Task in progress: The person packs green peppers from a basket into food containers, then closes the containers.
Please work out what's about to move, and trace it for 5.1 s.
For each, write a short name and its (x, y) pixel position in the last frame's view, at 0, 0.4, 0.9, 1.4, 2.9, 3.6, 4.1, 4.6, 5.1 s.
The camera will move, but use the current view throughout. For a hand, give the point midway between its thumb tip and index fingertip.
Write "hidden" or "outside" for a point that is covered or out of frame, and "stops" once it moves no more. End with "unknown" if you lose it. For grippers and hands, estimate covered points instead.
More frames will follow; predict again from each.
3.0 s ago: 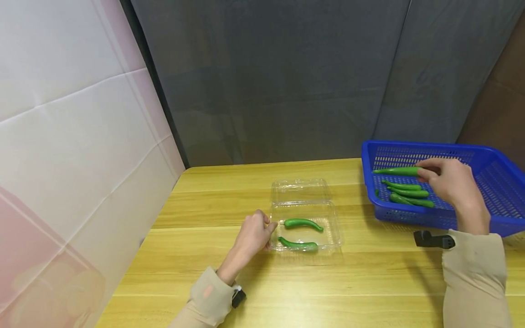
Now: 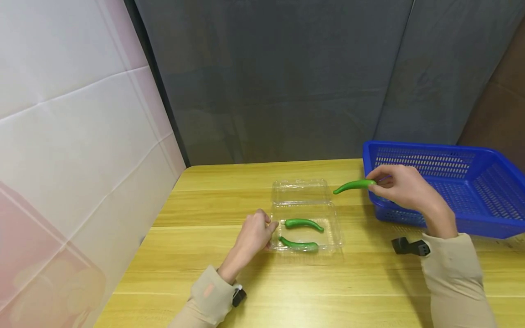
green pepper with thin stem: hidden (350, 189) (342, 195) (334, 203) (317, 220) (312, 227) (308, 231) (301, 236) (298, 237)

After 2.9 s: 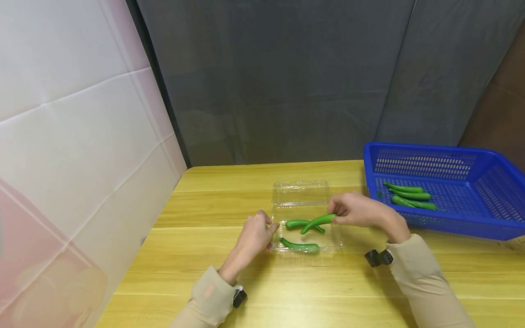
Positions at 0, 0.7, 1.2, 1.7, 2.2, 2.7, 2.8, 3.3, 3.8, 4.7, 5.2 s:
green pepper with thin stem: (318, 220) (313, 228) (309, 232) (302, 237) stops
right hand: (319, 219) (314, 225) (311, 229) (308, 235) (305, 239) (302, 239) (302, 239) (300, 238) (298, 237) (300, 225) (303, 218)

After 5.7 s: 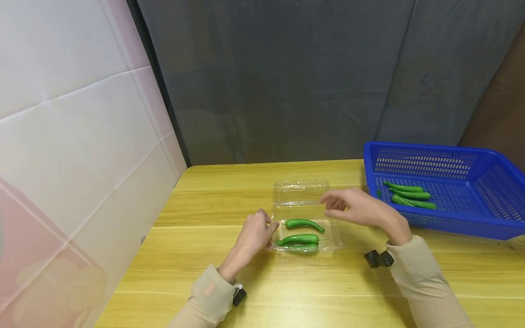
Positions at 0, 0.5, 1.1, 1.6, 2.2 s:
right hand: (310, 210) (317, 203) (330, 194) (339, 190) (347, 188)

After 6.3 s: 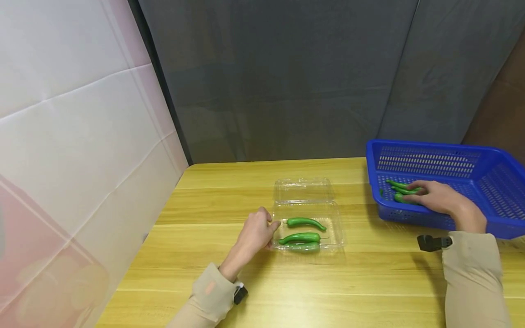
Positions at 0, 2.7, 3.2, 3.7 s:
right hand: (391, 193) (400, 203) unknown

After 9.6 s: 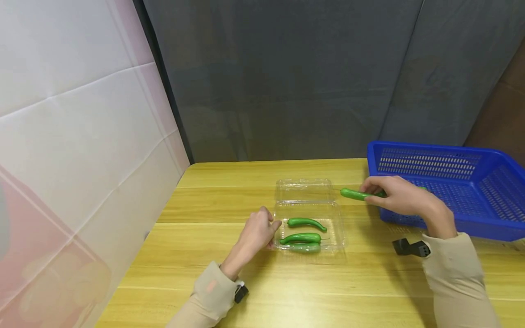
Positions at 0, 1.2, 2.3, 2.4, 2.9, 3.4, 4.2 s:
curved green pepper: hidden (345, 205) (334, 214) (333, 215) (330, 218) (326, 221) (320, 224)

